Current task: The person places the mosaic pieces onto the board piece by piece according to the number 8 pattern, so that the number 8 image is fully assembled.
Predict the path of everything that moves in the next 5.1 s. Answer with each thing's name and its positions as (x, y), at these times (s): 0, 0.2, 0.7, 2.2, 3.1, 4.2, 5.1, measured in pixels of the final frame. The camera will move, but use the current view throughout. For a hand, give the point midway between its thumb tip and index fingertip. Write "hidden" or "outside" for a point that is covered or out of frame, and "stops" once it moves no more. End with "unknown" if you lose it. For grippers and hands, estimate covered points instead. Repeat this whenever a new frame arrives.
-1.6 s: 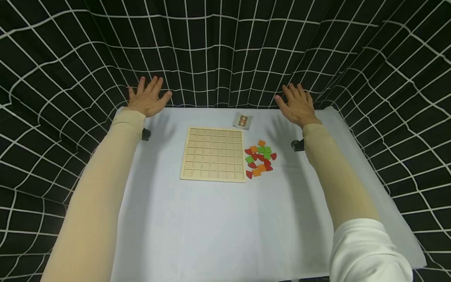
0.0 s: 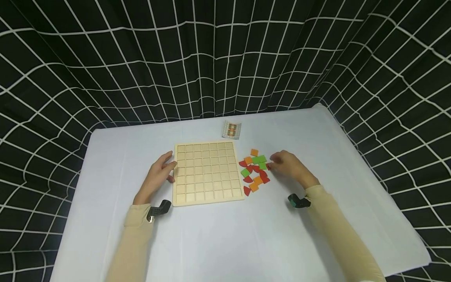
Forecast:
red quarter-circle tile: (268, 166) (268, 166) (268, 165) (242, 135) (223, 129) (213, 145) (212, 147)
right hand: (274, 162) (274, 165) (275, 164) (249, 131) (228, 123) (215, 139) (215, 144)

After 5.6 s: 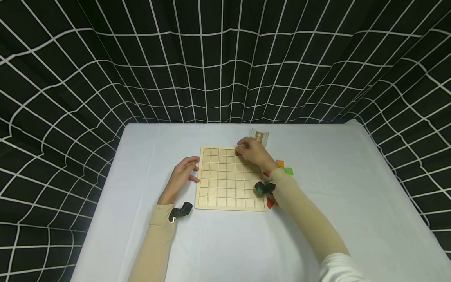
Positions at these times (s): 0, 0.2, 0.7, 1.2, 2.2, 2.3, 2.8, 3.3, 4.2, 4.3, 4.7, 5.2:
orange square tile: (273, 170) (273, 170) (273, 170) (273, 170) (273, 170) (273, 170) (273, 171) (275, 170) (254, 143) (253, 142) (248, 136) (238, 134)
right hand: (242, 146) (245, 141) (270, 132) (290, 139) (279, 165) (278, 166) (277, 170) (279, 170) (263, 141) (261, 140) (255, 134) (245, 132)

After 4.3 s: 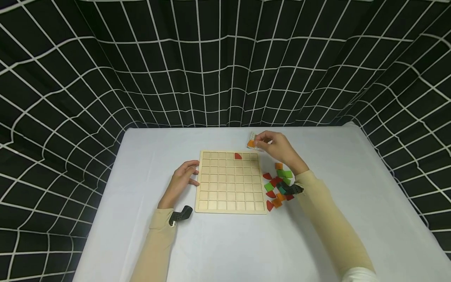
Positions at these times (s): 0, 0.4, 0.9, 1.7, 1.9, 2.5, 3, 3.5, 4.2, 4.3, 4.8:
orange square tile: (252, 144) (246, 139) (236, 137) (231, 147) (232, 150) (231, 155) stops
right hand: (260, 142) (254, 137) (244, 135) (238, 143) (238, 146) (236, 152) (236, 153) (236, 149) (256, 135) (260, 135) (269, 148)

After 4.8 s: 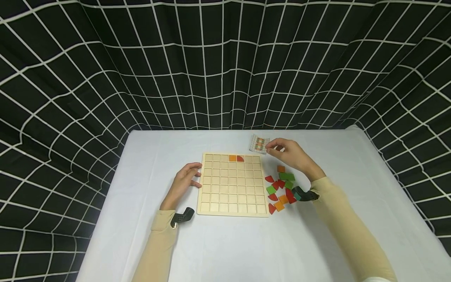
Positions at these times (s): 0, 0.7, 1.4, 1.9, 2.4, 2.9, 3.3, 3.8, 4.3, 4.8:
red quarter-circle tile: (269, 179) (269, 179) (269, 179) (269, 178) (271, 173) (262, 170) (257, 164) (245, 153) (233, 149) (227, 151)
right hand: (271, 150) (275, 169) (272, 178) (274, 180) (273, 175) (269, 170) (264, 163) (252, 151) (240, 146) (233, 147)

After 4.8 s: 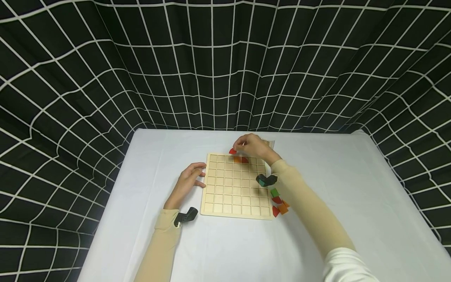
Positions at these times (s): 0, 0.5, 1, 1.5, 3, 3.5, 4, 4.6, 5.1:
right hand: (238, 148) (235, 154) (235, 156) (235, 157) (287, 146) (294, 164) (295, 170) (301, 181) (302, 178)

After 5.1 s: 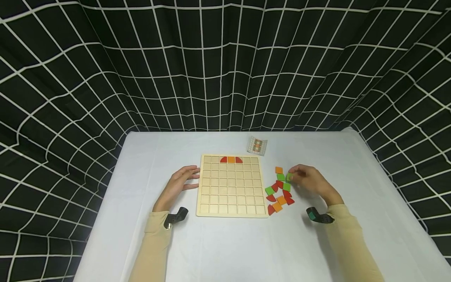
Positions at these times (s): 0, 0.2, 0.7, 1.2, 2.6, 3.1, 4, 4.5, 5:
green square tile: (289, 177) (285, 169) (266, 156) (251, 153) (240, 166) stops
right hand: (294, 176) (291, 167) (274, 154) (259, 152) (246, 163) (246, 164) (244, 167) (266, 155) (289, 166)

